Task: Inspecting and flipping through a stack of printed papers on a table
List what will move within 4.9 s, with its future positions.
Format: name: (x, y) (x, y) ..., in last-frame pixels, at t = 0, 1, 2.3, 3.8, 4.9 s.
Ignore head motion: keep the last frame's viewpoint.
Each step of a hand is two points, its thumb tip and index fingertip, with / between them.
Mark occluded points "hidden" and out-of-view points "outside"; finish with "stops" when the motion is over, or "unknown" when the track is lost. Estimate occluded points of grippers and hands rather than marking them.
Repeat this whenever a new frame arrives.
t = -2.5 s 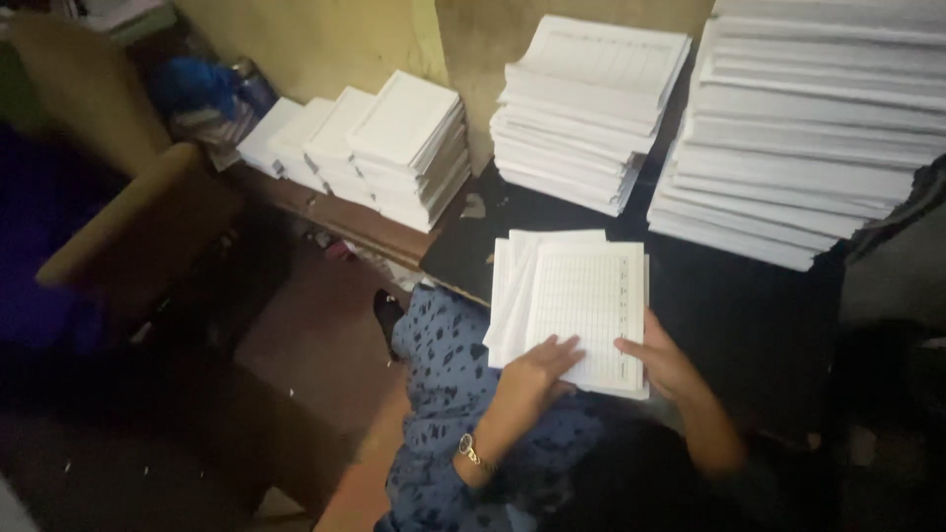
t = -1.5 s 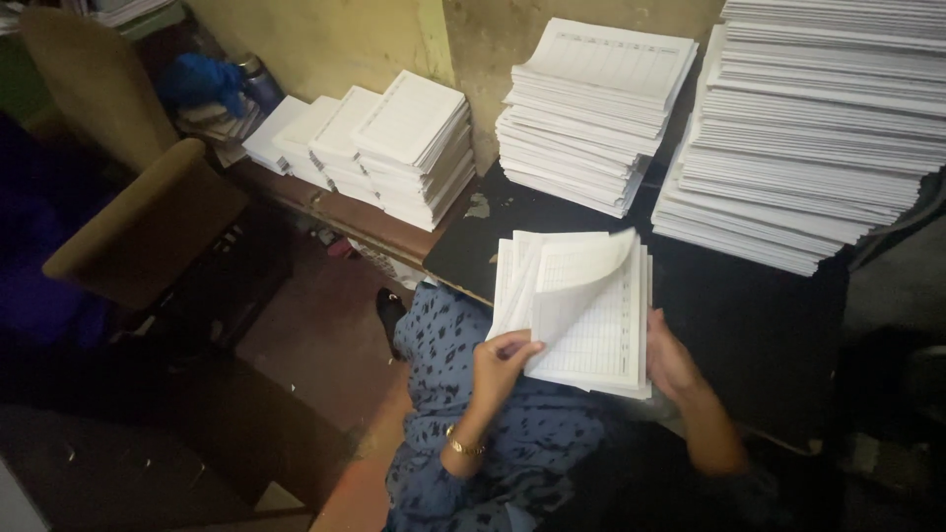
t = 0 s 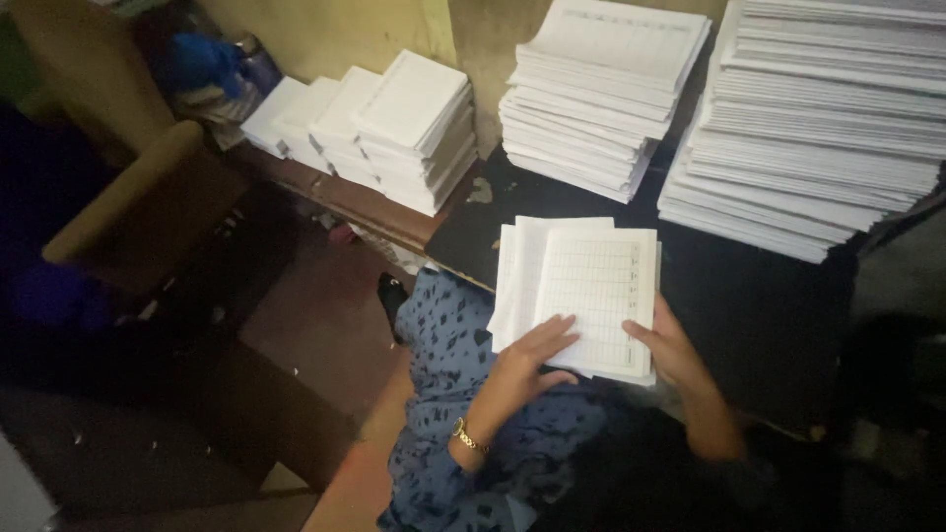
stack of printed table sheets: (594, 301) (674, 292) (588, 301) (591, 307) (663, 284)
left hand: (576, 382)/(581, 336) (528, 353)/(547, 310) (559, 341)/(552, 336) (583, 382)/(584, 342) (571, 365)/(568, 331)
right hand: (623, 322)/(639, 281) (714, 331)/(728, 278) (650, 299)/(631, 285) (628, 322)/(639, 288) (707, 324)/(721, 268)

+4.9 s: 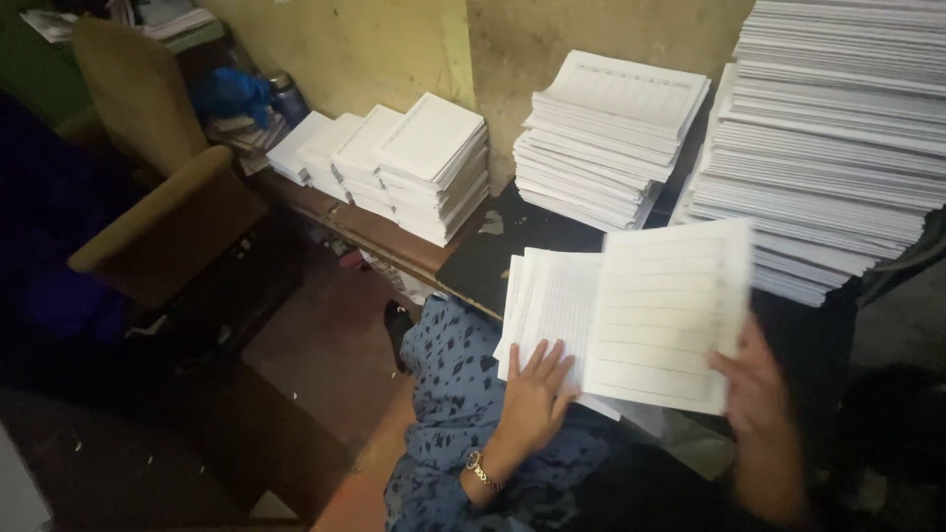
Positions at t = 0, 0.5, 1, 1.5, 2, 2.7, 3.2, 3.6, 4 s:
stack of printed table sheets: (667, 315) (599, 338) (598, 336) (619, 334) (657, 306) (600, 330) (600, 330) (602, 325) (678, 314)
left hand: (575, 390)/(574, 356) (582, 407)/(587, 371) (557, 372)/(560, 370) (542, 372)/(547, 338) (598, 410)/(564, 341) (577, 399)/(587, 358) (565, 365)/(565, 361) (554, 372)/(541, 340) (533, 381)/(561, 330)
right hand: (709, 355)/(722, 302) (626, 365)/(636, 320) (643, 350)/(642, 322) (643, 367)/(656, 317) (686, 352)/(713, 288) (640, 343)/(648, 313) (655, 338)/(652, 322) (625, 355)/(641, 312) (718, 354)/(733, 301)

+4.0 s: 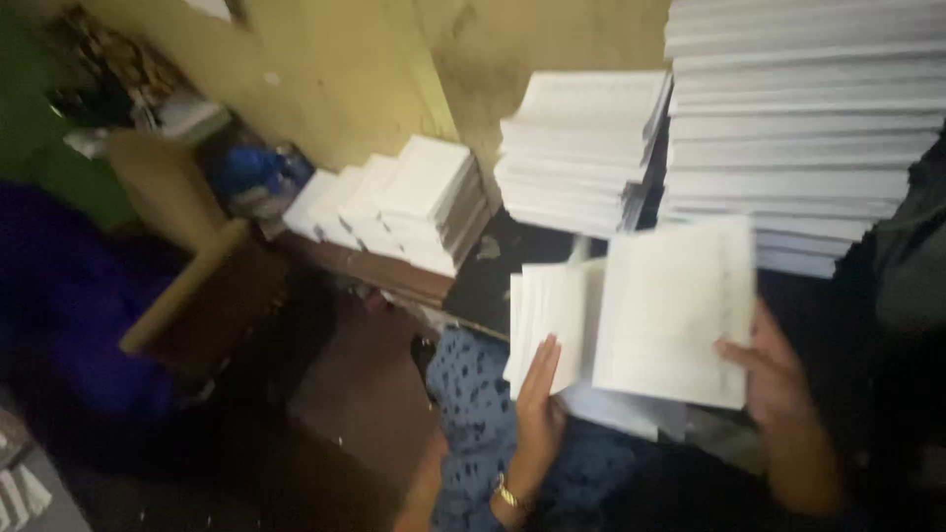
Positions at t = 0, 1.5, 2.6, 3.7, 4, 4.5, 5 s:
stack of printed table sheets: (674, 312) (611, 341) (694, 317) (603, 345) (637, 340) (620, 328) (611, 344)
left hand: (543, 401)/(558, 347) (574, 387)/(575, 381) (542, 404)/(560, 346) (569, 408)/(570, 360) (554, 402)/(560, 360) (538, 378)/(538, 347) (597, 422)/(596, 384)
right hand: (720, 347)/(729, 289) (665, 349)/(668, 329) (736, 350)/(750, 285) (664, 345)/(652, 325) (677, 358)/(687, 312) (658, 349)/(666, 303) (661, 349)/(653, 324)

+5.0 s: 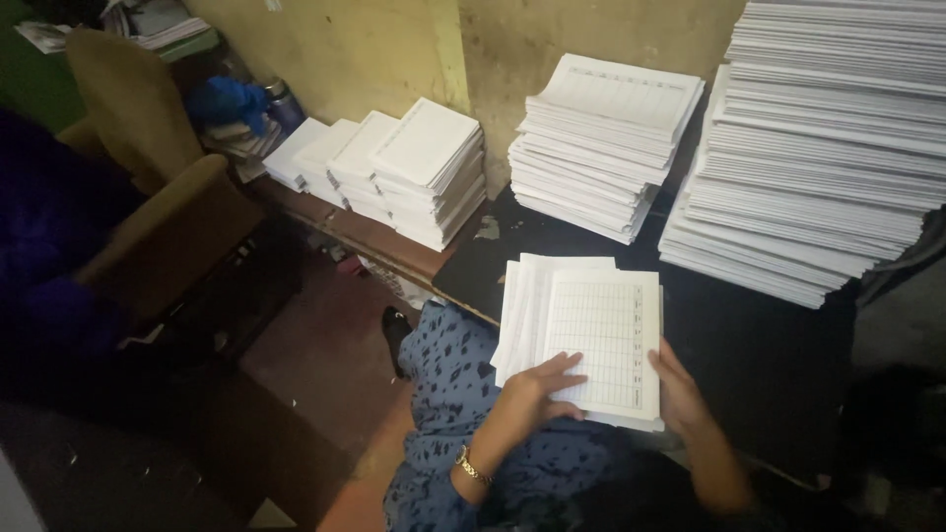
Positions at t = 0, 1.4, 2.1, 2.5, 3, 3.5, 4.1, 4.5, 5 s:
stack of printed table sheets: (602, 343) (601, 337) (601, 341) (664, 336) (597, 333) (598, 339) (598, 336) (595, 332) (740, 309)
left hand: (581, 419)/(584, 381) (532, 387)/(521, 328) (543, 364)/(538, 381) (515, 364)/(519, 339) (521, 364)/(530, 330) (585, 417)/(587, 384) (557, 380)/(556, 378) (564, 401)/(572, 354) (556, 394)/(580, 360)
right hand: (648, 354)/(642, 328) (636, 360)/(642, 324) (635, 357)/(639, 325) (702, 365)/(717, 314) (631, 359)/(637, 320) (640, 350)/(645, 317) (637, 354)/(644, 320) (632, 363)/(646, 320) (761, 360)/(800, 301)

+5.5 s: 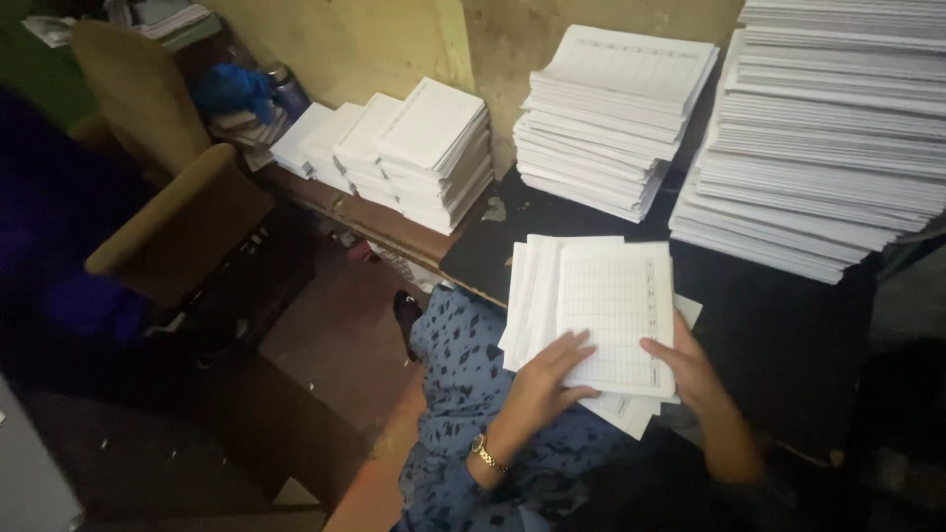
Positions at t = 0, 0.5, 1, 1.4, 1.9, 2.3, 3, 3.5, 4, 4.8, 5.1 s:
stack of printed table sheets: (612, 318) (612, 317) (617, 318) (728, 301) (622, 314) (619, 318) (621, 313) (619, 318) (704, 297) (607, 318) (606, 311)
left hand: (595, 396)/(592, 346) (571, 368)/(577, 345) (544, 355)/(534, 332) (555, 372)/(558, 324) (557, 357)/(560, 326) (589, 388)/(589, 347) (554, 368)/(522, 336) (535, 345)/(541, 357) (556, 383)/(578, 345) (585, 388)/(588, 372) (557, 360)/(546, 359)
right hand: (641, 343)/(651, 300) (670, 322)/(667, 303) (646, 338)/(657, 299) (764, 346)/(793, 284) (654, 332)/(669, 298) (663, 328)/(662, 299) (650, 338)/(662, 305) (647, 341)/(664, 302) (739, 342)/(755, 274) (649, 331)/(647, 301) (636, 337)/(649, 297)

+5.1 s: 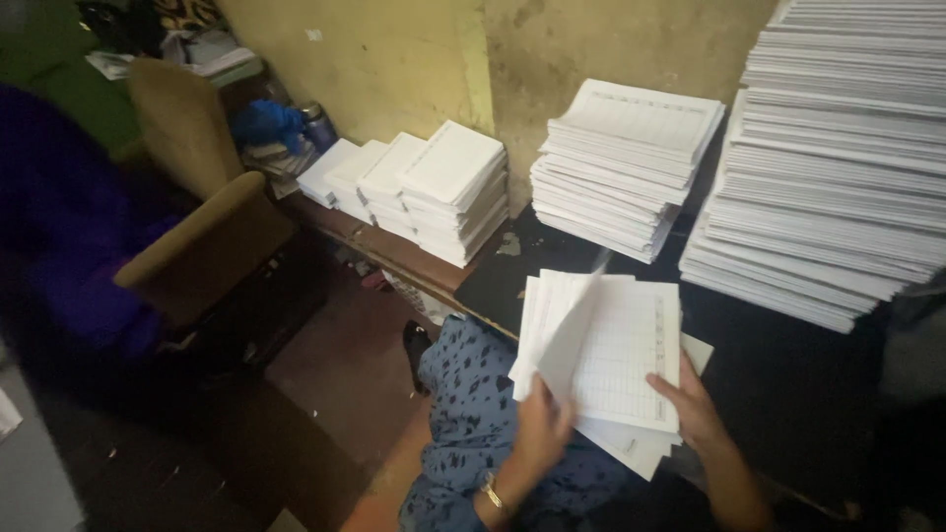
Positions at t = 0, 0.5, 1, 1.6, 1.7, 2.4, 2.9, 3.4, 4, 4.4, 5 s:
stack of printed table sheets: (619, 352) (736, 340) (623, 353) (626, 356) (625, 355) (622, 350) (668, 356) (632, 343) (622, 358) stops
left hand: (569, 398)/(558, 396) (566, 410)/(581, 362) (611, 433)/(605, 384) (605, 429)/(605, 412) (602, 425)/(601, 403) (570, 392)/(555, 378) (530, 400)/(535, 367) (558, 385)/(563, 355) (601, 422)/(605, 408) (598, 411)/(609, 391) (591, 396)/(586, 371)
right hand: (649, 380)/(661, 341) (763, 385)/(792, 327) (653, 381)/(663, 340) (680, 367)/(666, 345) (682, 365)/(664, 346) (673, 368)/(667, 342) (707, 384)/(715, 346) (664, 377)/(676, 339) (665, 379)/(664, 346) stops

